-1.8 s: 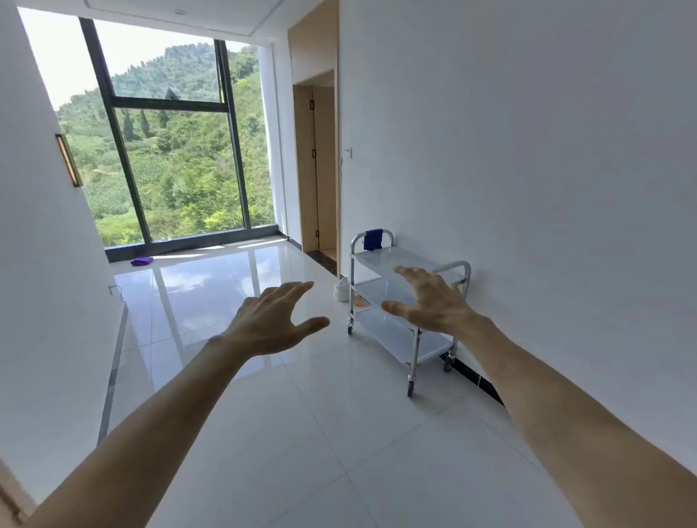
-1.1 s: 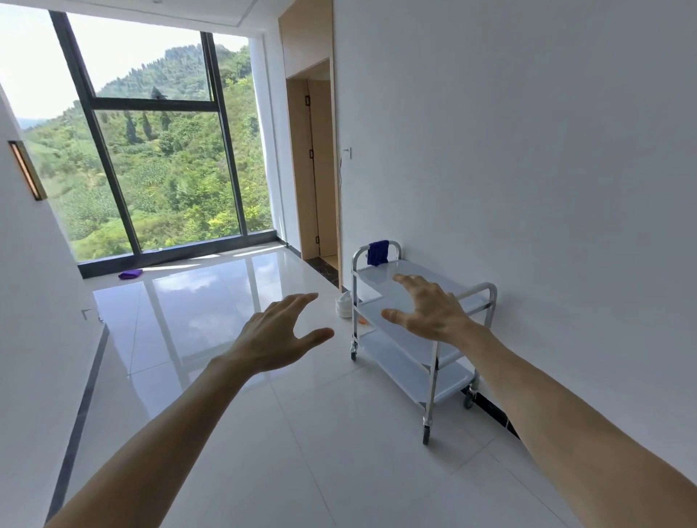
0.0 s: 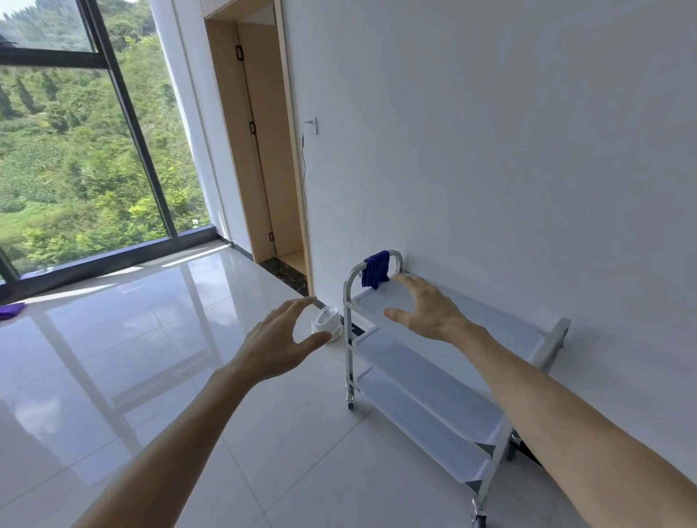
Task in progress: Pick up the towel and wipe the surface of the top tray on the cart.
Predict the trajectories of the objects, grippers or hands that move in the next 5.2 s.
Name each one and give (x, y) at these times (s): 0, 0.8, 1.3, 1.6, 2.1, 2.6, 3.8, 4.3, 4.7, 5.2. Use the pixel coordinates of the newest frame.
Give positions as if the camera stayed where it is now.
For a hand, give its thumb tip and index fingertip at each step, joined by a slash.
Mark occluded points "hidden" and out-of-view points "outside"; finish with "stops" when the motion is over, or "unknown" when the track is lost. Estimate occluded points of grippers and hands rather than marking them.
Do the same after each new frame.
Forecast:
blue towel: (376, 269) (376, 269) (376, 269) (376, 269) (377, 267) (377, 268) (391, 306) (393, 314) (382, 312) (397, 313)
left hand: (330, 332)/(316, 294) (335, 247)/(328, 238) (346, 233)/(346, 232) (357, 240)/(356, 241) (369, 253)/(367, 254) (367, 253)/(368, 253) (382, 255)/(387, 251) (383, 264)/(387, 261) (377, 263)/(384, 264) (377, 263)/(383, 263)
right hand: (385, 308)/(394, 274) (369, 245)/(374, 233) (374, 237)/(381, 233) (387, 239)/(391, 241) (385, 249)/(386, 250) (386, 247)/(388, 250) (393, 288)/(398, 290) (384, 288)/(397, 293) (374, 288)/(384, 287) (389, 291)/(399, 290)

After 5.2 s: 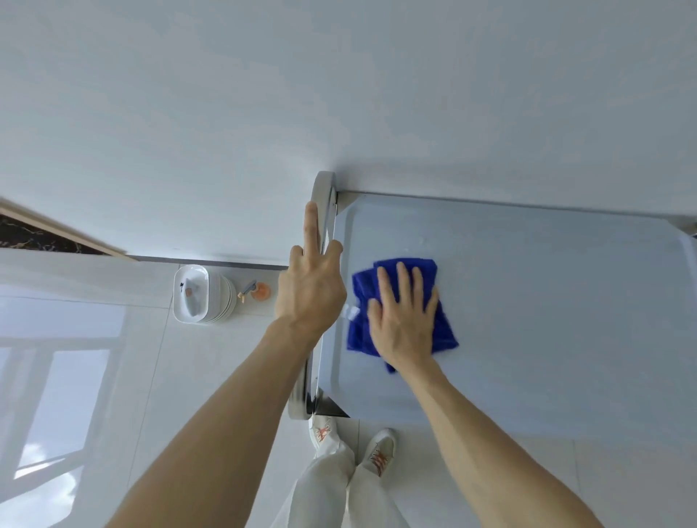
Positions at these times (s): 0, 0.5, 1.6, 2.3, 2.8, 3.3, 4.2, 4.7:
blue towel: (400, 312) (407, 333) (381, 286) (451, 287) (408, 308) (421, 279) (462, 392) (416, 385)
left hand: (317, 271)/(331, 256) (321, 269)/(334, 225) (318, 279)/(337, 233) (312, 270)/(334, 241) (314, 270)/(334, 246) (314, 268)/(336, 245) stops
right hand: (377, 302)/(386, 276) (385, 331)/(383, 298) (352, 293)/(349, 258) (426, 285)/(427, 256) (382, 311)/(384, 276) (391, 272)/(410, 245) (436, 401)/(436, 361) (385, 395)/(398, 354)

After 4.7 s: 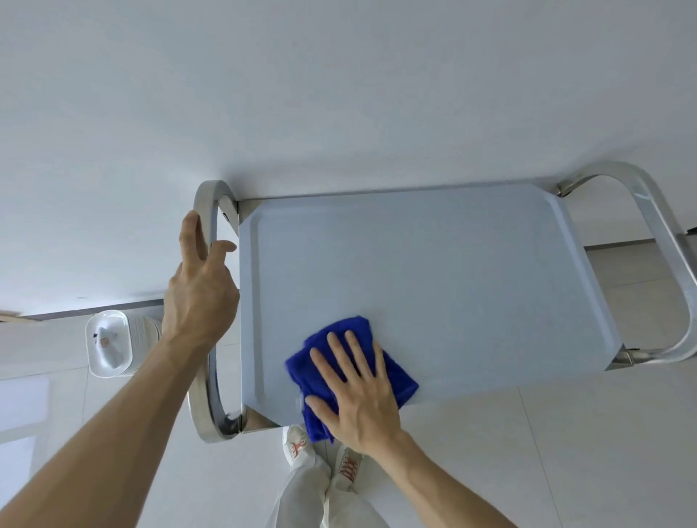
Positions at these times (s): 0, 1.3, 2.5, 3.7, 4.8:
blue towel: (346, 377) (472, 266) (475, 225) (542, 334) (571, 328)
left hand: (211, 272)/(228, 247) (384, 330)/(374, 301) (385, 330)/(375, 300) (386, 331)/(373, 302) (389, 324)/(373, 299)
right hand: (313, 393)/(321, 350) (440, 259)/(451, 239) (445, 218)/(458, 196) (518, 341)/(513, 311) (546, 322)/(548, 296)

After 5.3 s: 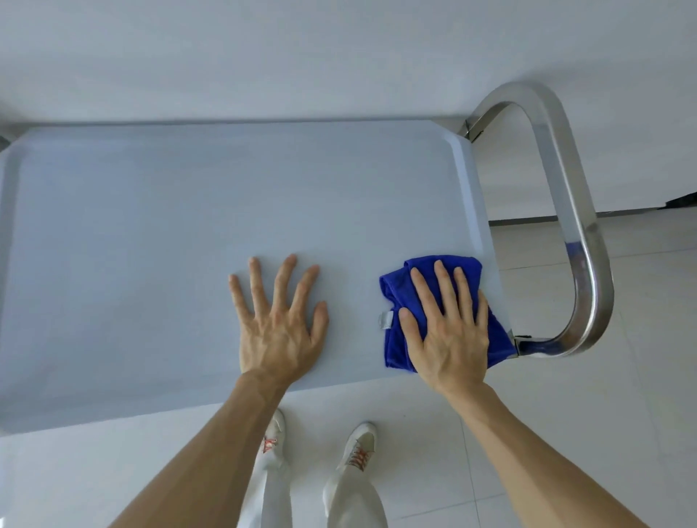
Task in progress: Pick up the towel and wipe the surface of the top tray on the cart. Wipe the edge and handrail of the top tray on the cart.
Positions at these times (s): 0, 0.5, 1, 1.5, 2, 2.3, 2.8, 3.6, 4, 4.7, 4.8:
blue towel: (441, 314) (428, 230) (445, 209) (441, 203) (379, 179) (457, 207) (439, 252) (433, 361) (646, 366) (570, 186) (565, 172)
left hand: (319, 306)/(308, 269) (317, 304)/(305, 269) (318, 304)/(306, 268) (319, 304)/(307, 267) (317, 306)/(304, 270) (317, 306)/(305, 270) (317, 305)/(306, 268) (317, 304)/(304, 268) (322, 305)/(312, 269) (446, 269)/(480, 270) (481, 265)/(505, 260)
right hand: (410, 307)/(426, 273) (389, 218)/(414, 188) (411, 196)/(433, 168) (412, 204)/(415, 172) (348, 182)/(350, 149) (435, 192)/(459, 172) (397, 242)/(426, 211) (444, 388)/(409, 356) (632, 355)/(639, 294) (554, 199)/(590, 129) (553, 178)/(586, 106)

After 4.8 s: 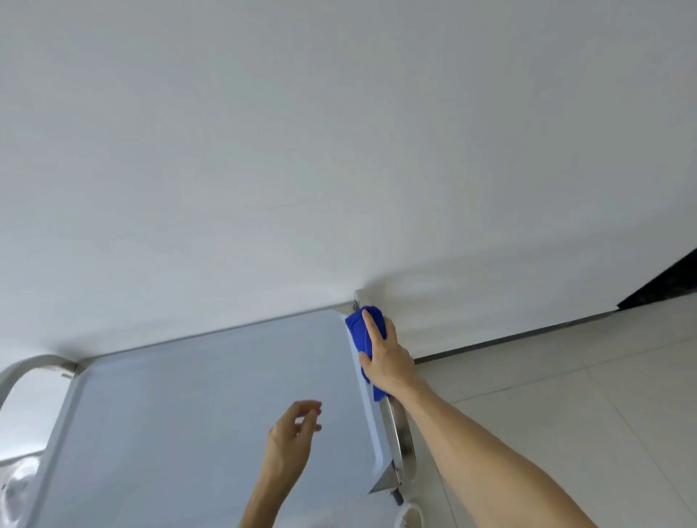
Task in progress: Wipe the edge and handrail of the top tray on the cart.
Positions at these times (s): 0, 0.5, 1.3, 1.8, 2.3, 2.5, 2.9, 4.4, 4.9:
blue towel: (370, 346) (387, 410) (405, 466) (399, 437) (371, 353) (359, 314) (356, 304) (403, 368) (191, 508)
left hand: (310, 416)/(322, 411) (336, 384)/(347, 382) (384, 369)/(376, 355) (372, 367)/(377, 361) (332, 377)/(342, 372) (324, 388)/(334, 384) (398, 408)/(391, 396) (339, 425)/(341, 417) outside
right hand: (364, 351)/(370, 311) (378, 439)/(389, 380) (391, 476)/(413, 453) (387, 451)/(409, 418) (368, 359)/(368, 317) (355, 317)/(356, 291) (354, 297)/(353, 288) (398, 357)/(394, 323) (188, 495)/(173, 443)

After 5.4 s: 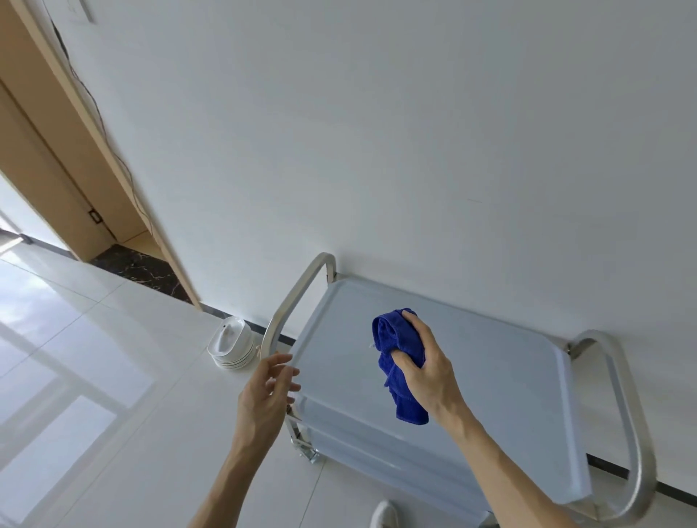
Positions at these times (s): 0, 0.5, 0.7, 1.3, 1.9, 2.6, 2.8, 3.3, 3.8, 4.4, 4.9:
blue towel: (400, 361) (347, 293) (329, 278) (298, 272) (312, 254) (318, 253) (312, 259) (300, 272) (265, 333) (264, 352) (270, 408)
left hand: (286, 371)/(291, 362) (266, 319)/(272, 310) (271, 309)/(273, 300) (288, 316)/(293, 306) (288, 314)/(285, 312) (288, 314)/(286, 314) (289, 318)/(284, 314) (261, 286)/(271, 273) (259, 280)/(267, 272) (278, 281)/(287, 276) (270, 327)/(276, 333)
right hand: (399, 353)/(401, 316) (342, 286)/(347, 259) (323, 274)/(329, 250) (281, 279)/(296, 266) (303, 261)/(304, 256) (313, 250)/(313, 252) (303, 266)/(304, 258) (288, 285)/(296, 266) (254, 355)/(270, 317) (256, 377)/(261, 335) (266, 430)/(270, 393)

